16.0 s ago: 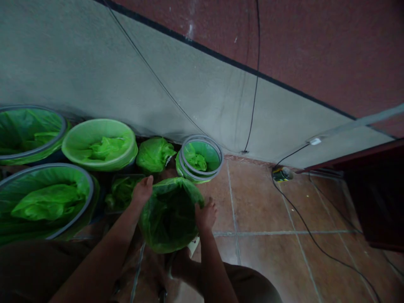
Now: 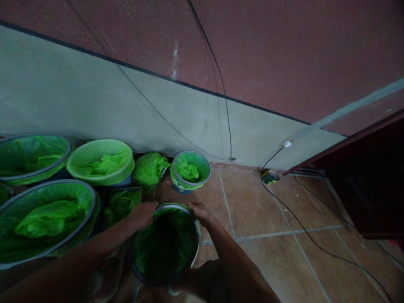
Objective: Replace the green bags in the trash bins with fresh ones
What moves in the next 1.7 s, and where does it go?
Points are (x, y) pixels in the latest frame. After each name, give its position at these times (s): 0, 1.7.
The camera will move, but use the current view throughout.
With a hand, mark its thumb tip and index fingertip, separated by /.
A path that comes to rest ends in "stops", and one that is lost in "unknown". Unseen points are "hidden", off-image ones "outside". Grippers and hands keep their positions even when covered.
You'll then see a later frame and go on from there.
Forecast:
left hand: (150, 214)/(157, 210) (158, 208)/(157, 215)

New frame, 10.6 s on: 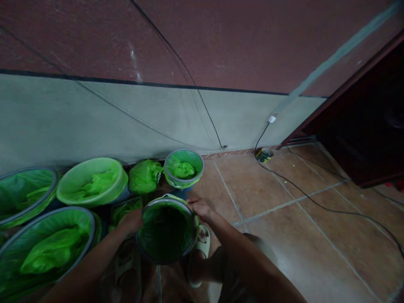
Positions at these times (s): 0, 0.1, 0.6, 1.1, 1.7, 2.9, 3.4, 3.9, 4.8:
dark trash bin with green liner: (167, 230) (168, 230) (168, 231) (170, 236) (173, 235) (169, 238) (172, 244) (172, 244) (168, 247)
gray plastic bin rim ring: (166, 231) (167, 231) (167, 232) (170, 238) (173, 236) (169, 240) (173, 251) (173, 250) (170, 254)
right hand: (187, 208)/(185, 206) (186, 209)/(185, 209) (185, 206)/(184, 204) (179, 203)/(180, 205) (187, 202)/(186, 205) (187, 206)/(185, 208) (181, 212)/(178, 209) (180, 210)/(178, 208) (174, 213)/(173, 210)

